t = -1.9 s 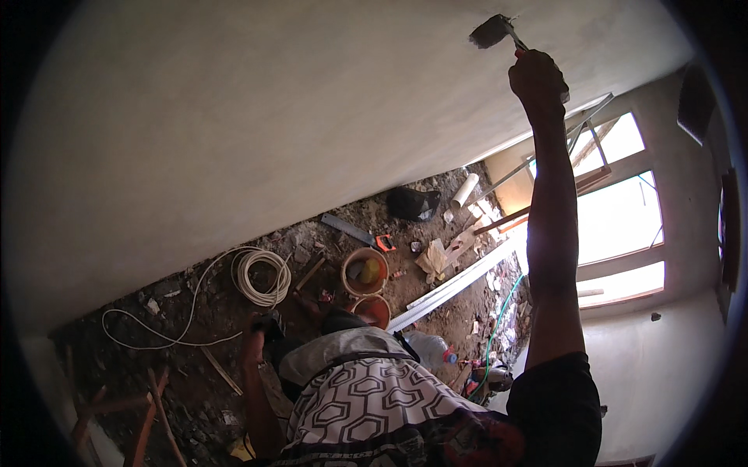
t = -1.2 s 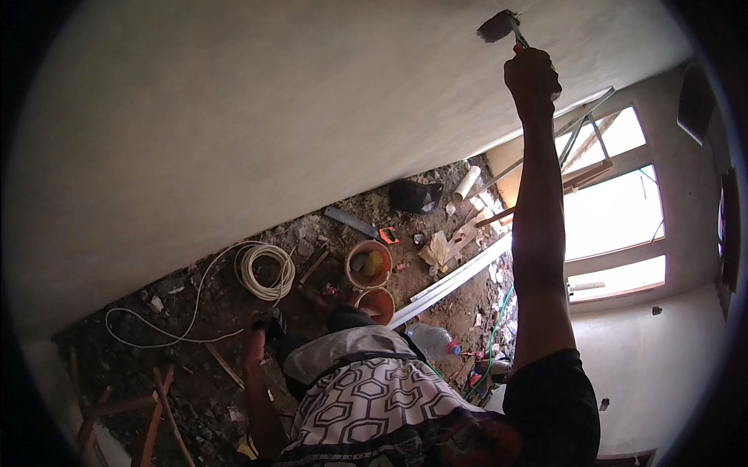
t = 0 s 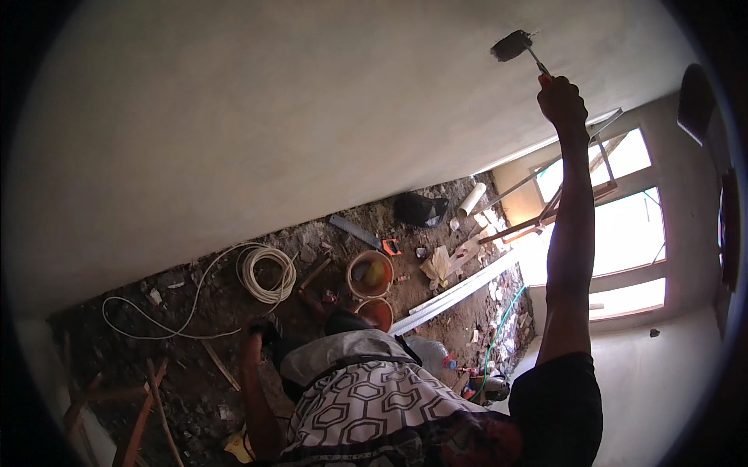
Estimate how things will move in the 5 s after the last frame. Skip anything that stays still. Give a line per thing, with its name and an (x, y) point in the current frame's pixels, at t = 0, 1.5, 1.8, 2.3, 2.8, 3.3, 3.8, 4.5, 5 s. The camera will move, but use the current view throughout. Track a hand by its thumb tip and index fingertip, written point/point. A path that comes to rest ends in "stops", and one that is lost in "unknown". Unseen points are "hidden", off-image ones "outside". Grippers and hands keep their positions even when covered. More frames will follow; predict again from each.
red-handled scissors: (542, 69) (518, 51) (520, 48) (522, 50) (521, 49) (522, 52) (518, 49) (522, 49) (525, 46)
black electrical wall box: (267, 329) (291, 317) (290, 318) (292, 317) (292, 319) (293, 318) (290, 322) (283, 323) (280, 322)
left hand: (260, 327)/(257, 318) (288, 318)/(277, 308) (290, 317)/(278, 310) (292, 313)/(280, 305) (292, 318)/(280, 309) (291, 319)/(280, 311) (288, 320)/(276, 311) (280, 323)/(270, 312) (278, 322)/(273, 311)
right hand: (541, 72)/(553, 84) (516, 59)/(523, 71) (516, 56)/(523, 69) (513, 54)/(524, 67) (514, 54)/(524, 68) (514, 58)/(525, 72) (513, 60)/(521, 70) (516, 58)/(527, 68) (520, 55)/(531, 67)

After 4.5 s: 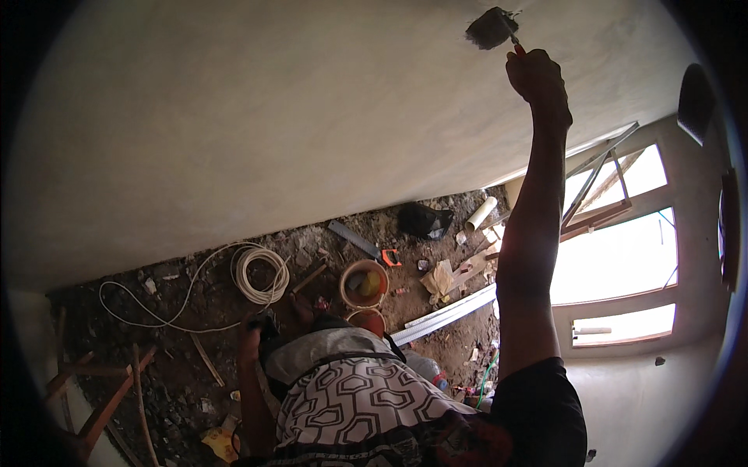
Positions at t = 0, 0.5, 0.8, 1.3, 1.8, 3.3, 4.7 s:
red-handled scissors: (515, 42) (519, 39) (522, 38) (521, 33) hidden hidden (490, 40)
black electrical wall box: (263, 326) (258, 323) (255, 326) (252, 326) (255, 325) (253, 329) (259, 295)
left hand: (260, 325)/(252, 312) (255, 323)/(253, 312) (251, 322)/(247, 312) (249, 322)/(244, 311) (249, 322)/(244, 311) (253, 325)/(243, 312) (258, 290)/(250, 276)
right hand: (508, 51)/(524, 64) (514, 48)/(529, 62) (519, 48)/(527, 58) (527, 46)/(529, 48) (524, 39)/(528, 46) (512, 28)/(517, 46) (477, 34)/(466, 61)

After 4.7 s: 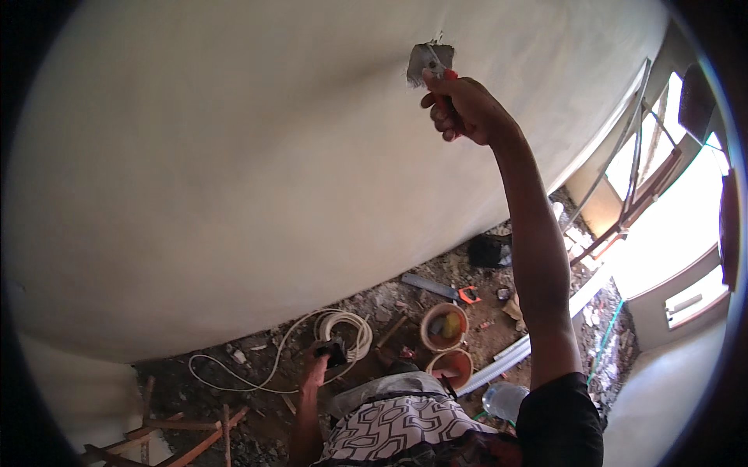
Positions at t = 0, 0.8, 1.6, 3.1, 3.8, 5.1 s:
red-handled scissors: (439, 74) (490, 111) (463, 93) (446, 102) (433, 101) (445, 98)
black electrical wall box: (332, 354) (429, 99) (424, 69) stops
left hand: (329, 350)/(322, 339) (445, 90)/(407, 78) (423, 93)/(420, 47) (416, 91)/(412, 54) (387, 93)/(410, 54) (416, 92)/(415, 51)
right hand: (423, 76)/(431, 105) (455, 111)/(455, 105) (439, 84)/(445, 75) (433, 101)/(452, 60) stops

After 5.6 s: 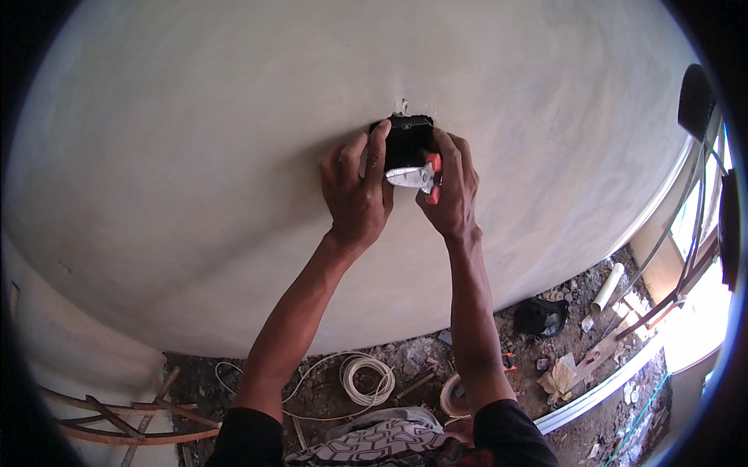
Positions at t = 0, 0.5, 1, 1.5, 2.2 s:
red-handled scissors: (424, 177) (411, 174) (411, 179) (408, 174) (405, 164)
left hand: (387, 164)/(381, 124) (383, 167)/(385, 124) (376, 164)/(388, 125) (378, 163)/(387, 123) (377, 158)/(397, 119)

